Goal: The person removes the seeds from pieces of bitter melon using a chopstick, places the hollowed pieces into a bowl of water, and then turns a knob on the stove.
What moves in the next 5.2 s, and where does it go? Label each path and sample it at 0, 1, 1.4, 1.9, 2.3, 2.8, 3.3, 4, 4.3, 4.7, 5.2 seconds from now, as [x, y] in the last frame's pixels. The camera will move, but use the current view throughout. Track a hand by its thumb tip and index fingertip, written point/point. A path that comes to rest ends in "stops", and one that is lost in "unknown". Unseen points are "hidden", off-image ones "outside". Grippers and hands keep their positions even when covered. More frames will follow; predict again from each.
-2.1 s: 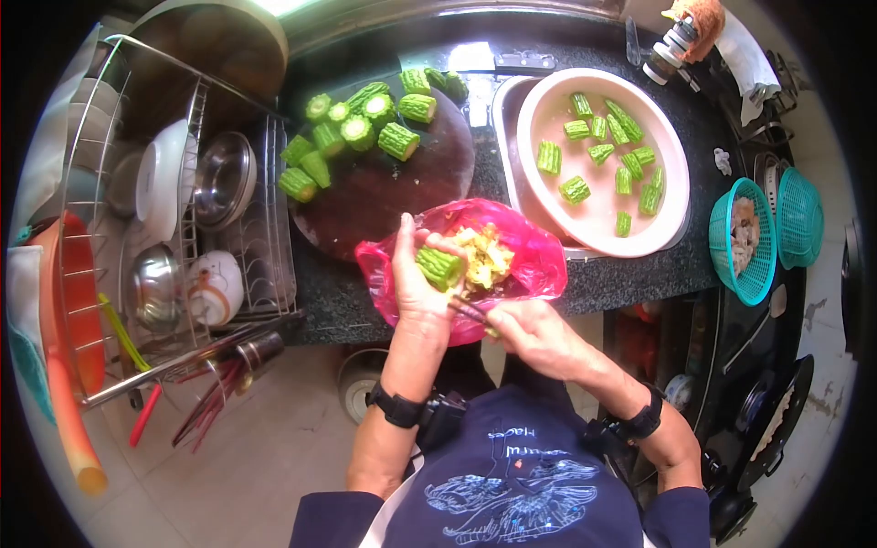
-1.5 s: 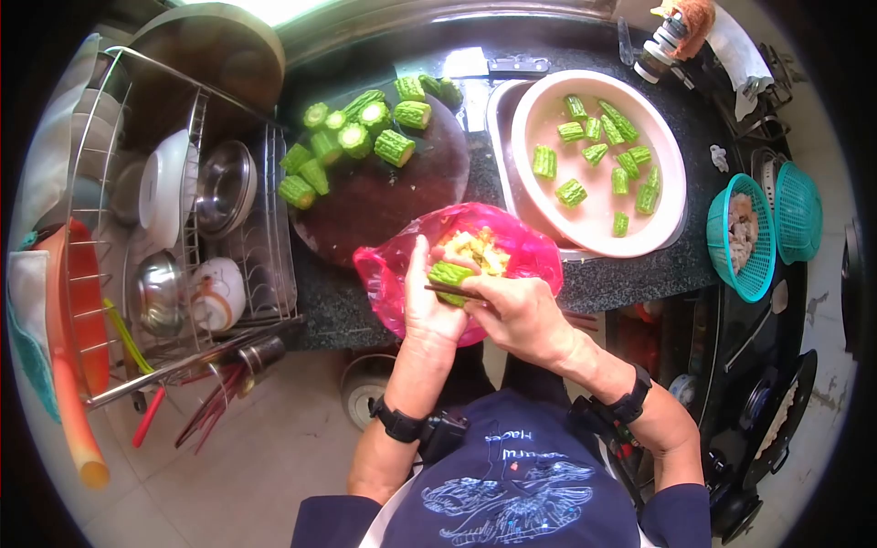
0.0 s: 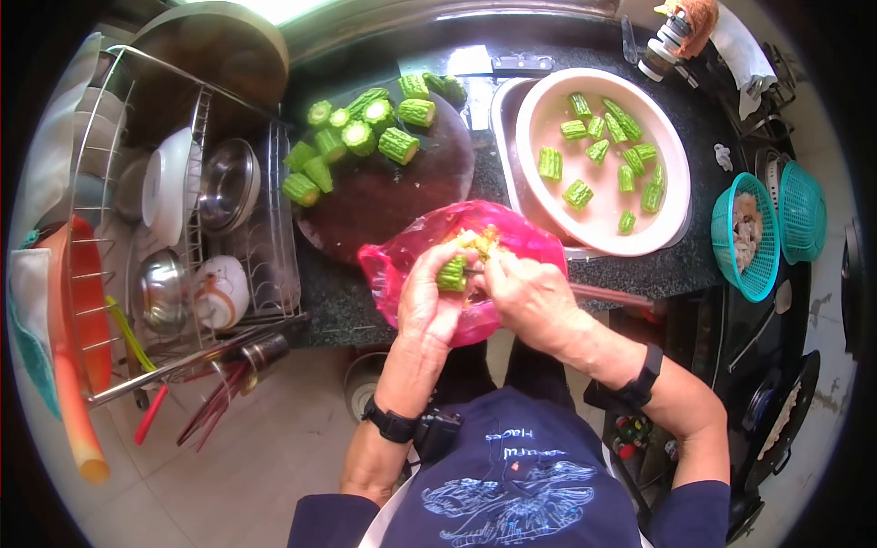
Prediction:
pair of brown chopsticks: [565, 289] [538, 301] [516, 266] [537, 287] [559, 293] [577, 296] [566, 298] [567, 291] [555, 284] [527, 268] [573, 224]
green bitter melon piece: [452, 274] [446, 284] [442, 271] [435, 269] [446, 272] [468, 279] [440, 272] [464, 277] [433, 269] [455, 271] [546, 232]
left hand: [450, 246]/[452, 247] [439, 252]/[442, 242] [420, 249]/[439, 241] [406, 243]/[438, 243] [421, 242]/[441, 250] [456, 248]/[471, 237] [414, 239]/[445, 247] [451, 242]/[460, 243] [402, 234]/[439, 242] [426, 235]/[459, 243] [469, 257]/[469, 248]
right hand: [488, 286]/[497, 279] [507, 279]/[499, 290] [499, 266]/[504, 259] [486, 273]/[498, 271] [485, 286]/[506, 281] [487, 289]/[497, 284] [497, 287]/[516, 284] [472, 284]/[488, 281] [493, 274]/[511, 271] [481, 269]/[491, 245] [563, 228]/[558, 220]

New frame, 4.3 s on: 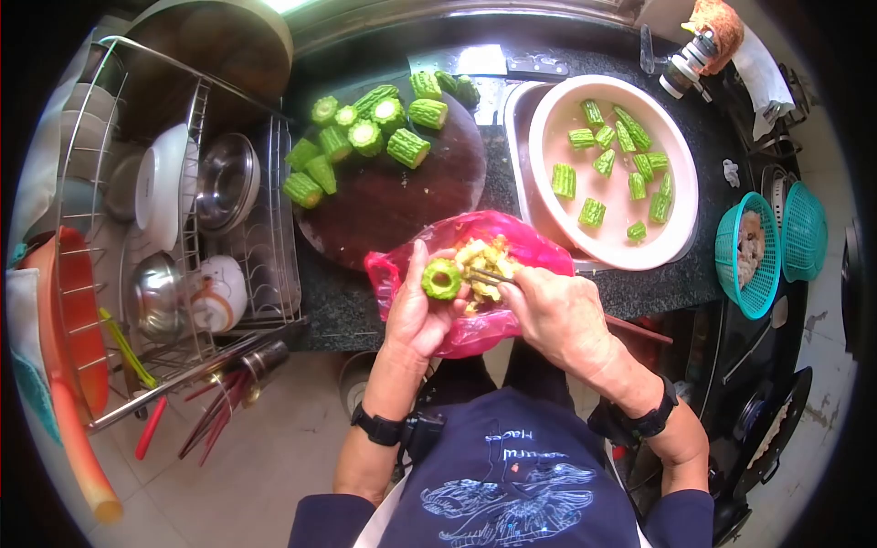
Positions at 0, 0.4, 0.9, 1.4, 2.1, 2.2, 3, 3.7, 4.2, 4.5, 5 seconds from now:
pair of brown chopsticks: [569, 306] [543, 290] [588, 243] [582, 284] [643, 244] [645, 245] [667, 324] [636, 346] [595, 366] [600, 363] [579, 341]
green bitter melon piece: [441, 279] [465, 284] [558, 246] [545, 269] [587, 205] stops
green bitter melon piece: [408, 148] [408, 148] [408, 148] [408, 148] [408, 148] [408, 148] [453, 196] [501, 252] [490, 284] stops
left hand: [411, 245]/[450, 253] [439, 249]/[471, 256] [481, 272]/[481, 262] [519, 270]/[523, 255] [474, 274]/[469, 264] [457, 232]/[447, 214] [441, 149]/[435, 136] [497, 224]/[510, 224] [485, 256]/[489, 252] [481, 242]/[486, 246] [489, 248]/[496, 252]
right hand: [507, 292]/[525, 289] [496, 289]/[507, 263] [578, 248]/[573, 238] [554, 261]/[547, 265] [625, 244]/[617, 247] [622, 242]/[615, 239] [656, 281]/[641, 280] [589, 312]/[587, 288] [548, 341]/[551, 333] [548, 346]/[548, 331] [520, 315]/[520, 305]

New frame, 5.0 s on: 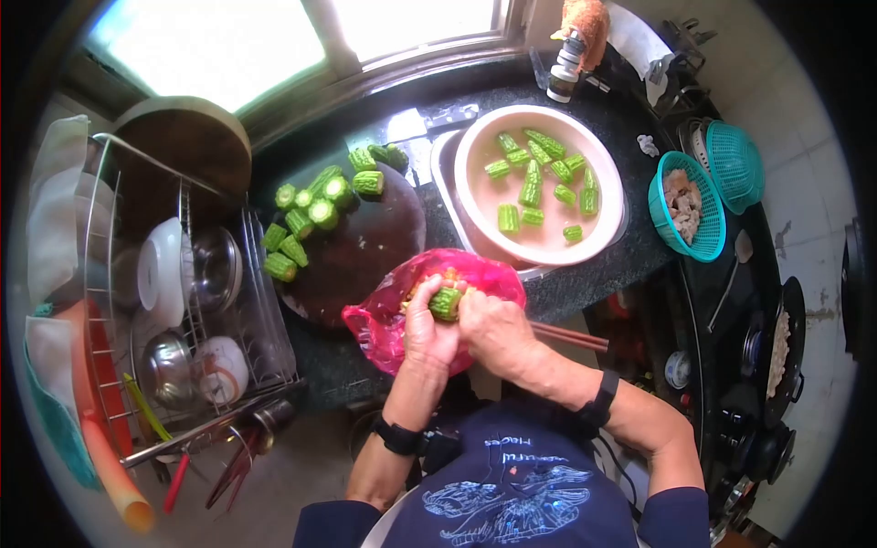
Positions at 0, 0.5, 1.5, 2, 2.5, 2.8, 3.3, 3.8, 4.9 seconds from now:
pair of brown chopsticks: [534, 330] [529, 343] [533, 346] [523, 336] [520, 342] [518, 344] [523, 335] [523, 335] [524, 350]
green bitter melon piece: [445, 304] [415, 304] [445, 311] [411, 303] [413, 306] [435, 311] [410, 308] [416, 307] [419, 310]
left hand: [436, 276]/[443, 278] [405, 277]/[402, 282] [440, 285]/[441, 286] [399, 277]/[400, 280] [402, 283]/[402, 282] [429, 286]/[434, 284] [397, 279]/[396, 284] [405, 277]/[404, 281] [400, 280]/[406, 290]
right hand: [477, 323]/[475, 315] [492, 345]/[488, 330] [470, 341]/[470, 330] [482, 337]/[480, 327] [476, 344]/[474, 333] [459, 337]/[458, 326] [484, 337]/[483, 329] [483, 339]/[480, 328] [485, 353]/[481, 343]

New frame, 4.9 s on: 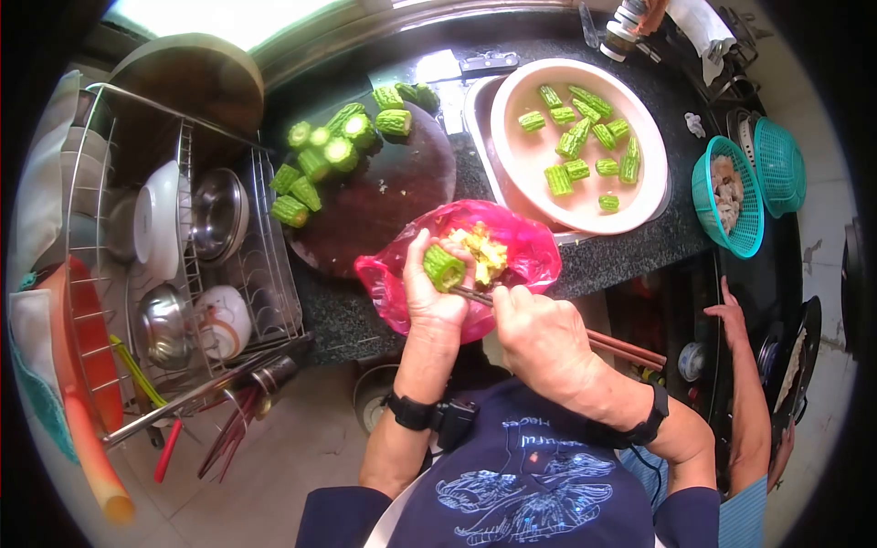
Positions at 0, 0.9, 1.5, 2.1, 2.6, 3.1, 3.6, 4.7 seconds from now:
pair of brown chopsticks: [559, 326] [567, 325] [574, 325] [565, 328] [559, 270] [530, 279] [551, 283] [614, 219]
green bitter melon piece: [443, 267] [468, 275] [457, 276] [443, 270] [506, 258] [496, 265] [514, 260] [588, 201]
left hand: [424, 231]/[430, 243] [460, 239]/[471, 247] [425, 241]/[461, 240] [429, 261]/[454, 247] [459, 272]/[449, 251] [478, 276]/[477, 269] [465, 271]/[470, 265] [456, 255]/[456, 253]
right hand: [515, 325]/[512, 314] [504, 308]/[505, 298] [514, 317]/[519, 311] [513, 326]/[523, 311] [540, 266]/[557, 277] [511, 288]/[498, 282] [537, 282]/[518, 271] [595, 214]/[593, 212]

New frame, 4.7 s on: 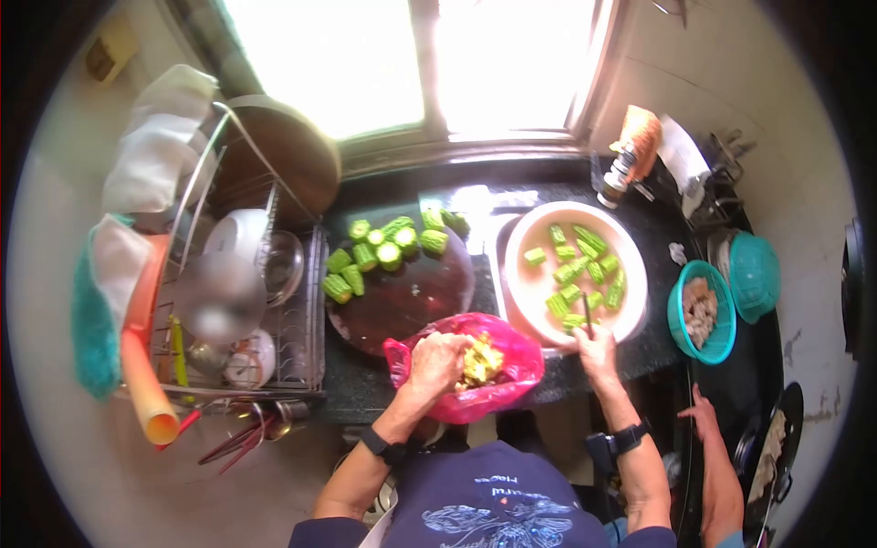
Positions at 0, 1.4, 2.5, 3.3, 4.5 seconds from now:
pair of brown chopsticks: [591, 336] [577, 384] [542, 407] [542, 408] [521, 401]
green bitter melon piece: [389, 255] [464, 328] [481, 365] [451, 351] [472, 358]
left hand: [464, 351]/[464, 349] [457, 306]/[470, 308] [485, 342]/[493, 347] [453, 322]/[455, 328] [471, 332]/[477, 338]
right hand: [576, 331]/[575, 330] [538, 352]/[537, 341] [499, 391]/[498, 384] [499, 391]/[502, 388] [478, 384]/[482, 383]

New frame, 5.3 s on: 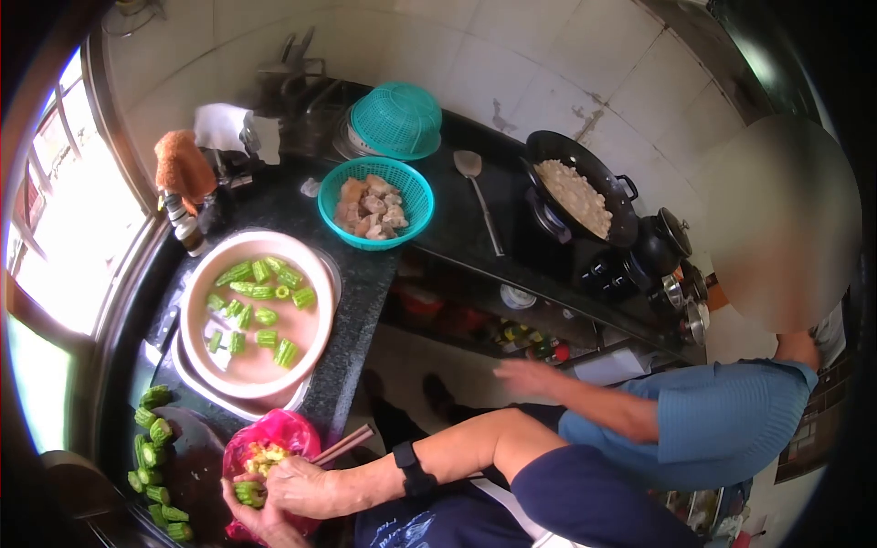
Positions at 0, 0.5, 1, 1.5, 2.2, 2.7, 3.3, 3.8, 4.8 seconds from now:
pair of brown chopsticks: [318, 459] [315, 468] [307, 467] [310, 464] [313, 442] [320, 457] [325, 456] [314, 463] [281, 457]
green bitter melon piece: [249, 493] [259, 488] [250, 498] [251, 488] [260, 477] [255, 490] [268, 489] [270, 482] [271, 478]
left hand: [224, 479]/[233, 479] [239, 473]/[245, 474] [227, 482]/[233, 480] [224, 482]/[230, 479] [241, 471]/[245, 465] [228, 478]/[235, 479] [241, 474]/[252, 468] [242, 479]/[259, 466] [253, 487]/[244, 474]
right hand: [290, 497]/[290, 495] [281, 498]/[285, 494] [277, 503]/[277, 500] [293, 487]/[287, 482] [285, 476]/[282, 471] [305, 482]/[296, 478] [292, 495]/[292, 495] [292, 492]/[293, 488] [279, 480]/[280, 472]

